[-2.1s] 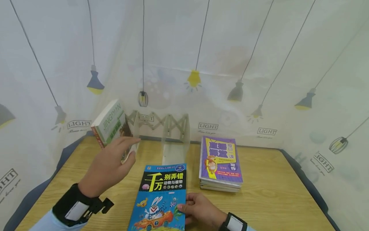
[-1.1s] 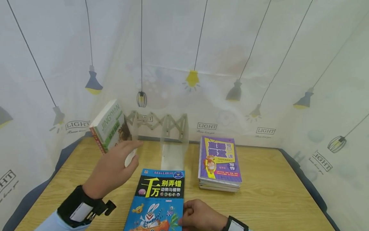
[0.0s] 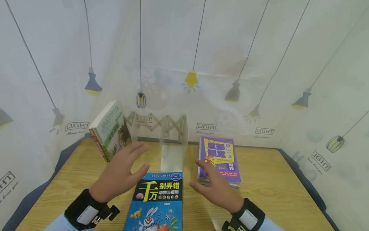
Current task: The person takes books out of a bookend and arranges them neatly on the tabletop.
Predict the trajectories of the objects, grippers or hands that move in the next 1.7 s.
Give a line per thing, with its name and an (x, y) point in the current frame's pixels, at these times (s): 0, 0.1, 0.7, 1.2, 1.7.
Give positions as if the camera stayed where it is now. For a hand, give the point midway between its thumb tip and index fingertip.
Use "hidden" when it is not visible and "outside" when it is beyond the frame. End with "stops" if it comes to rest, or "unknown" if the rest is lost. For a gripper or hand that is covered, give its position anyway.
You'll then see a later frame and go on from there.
white and green storybook with lion: (112, 132) (112, 132) (112, 132) (112, 132) (118, 137)
left hand: (152, 154) (154, 155) (159, 158) (133, 128) (117, 116)
right hand: (192, 168) (194, 164) (196, 161) (196, 163) (195, 165)

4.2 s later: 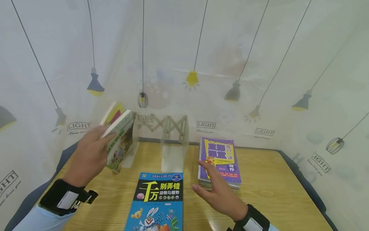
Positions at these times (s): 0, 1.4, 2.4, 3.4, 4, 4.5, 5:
white and green storybook with lion: (121, 140) (139, 151) (177, 165) (165, 194) (160, 200) (157, 202) (157, 203)
left hand: (116, 136) (124, 148) (156, 158) (139, 148) (140, 150) (144, 150) (148, 156)
right hand: (194, 169) (193, 169) (194, 168) (183, 193) (180, 206) (176, 211) (186, 189)

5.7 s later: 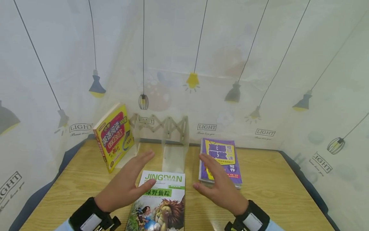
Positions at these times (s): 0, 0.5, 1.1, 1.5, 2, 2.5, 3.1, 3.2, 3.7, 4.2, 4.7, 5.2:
yellow and pink English workbook: (115, 137) (115, 137) (118, 137) (117, 137) (114, 139) (114, 143) (114, 157) (121, 162) (158, 185) (162, 182) (168, 185) (164, 197)
left hand: (157, 163) (148, 151) (117, 115) (114, 121) (107, 132) (104, 143) (98, 152) (106, 156) (141, 172) (144, 161) stops
right hand: (195, 166) (194, 171) (195, 172) (193, 173) (193, 171) (193, 171) (190, 173) (189, 173) (182, 175) (188, 181) (188, 190) (182, 202)

